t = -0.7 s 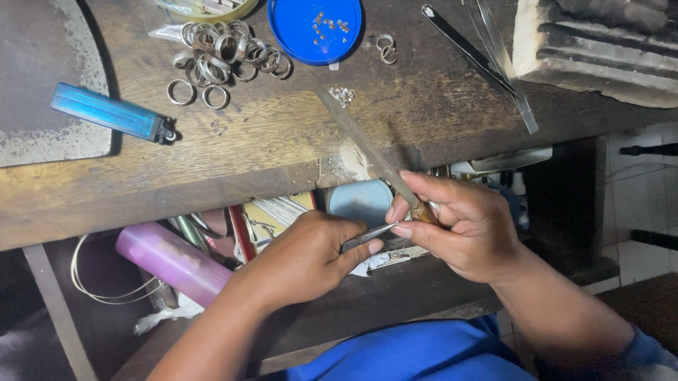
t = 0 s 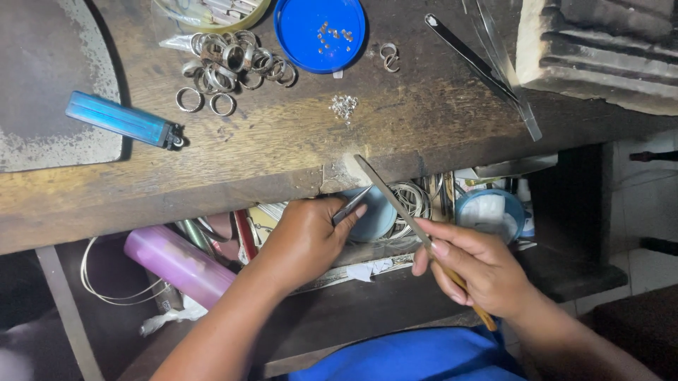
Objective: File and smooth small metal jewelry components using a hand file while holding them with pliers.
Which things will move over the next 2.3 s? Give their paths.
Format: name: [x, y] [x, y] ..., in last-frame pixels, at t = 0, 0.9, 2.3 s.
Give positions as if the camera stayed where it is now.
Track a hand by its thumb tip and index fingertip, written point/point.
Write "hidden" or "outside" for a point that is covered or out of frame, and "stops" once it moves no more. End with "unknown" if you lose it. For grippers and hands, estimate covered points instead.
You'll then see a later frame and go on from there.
metal hand file with wooden handle: [417, 229] [443, 215] [388, 177]
small steel pliers: [349, 207] [354, 217] [365, 242]
left hand: [362, 211]/[335, 239] [363, 223]/[333, 247] [381, 252]/[351, 260]
right hand: [441, 249]/[417, 218] [468, 245]/[456, 210] [402, 236]/[412, 183]

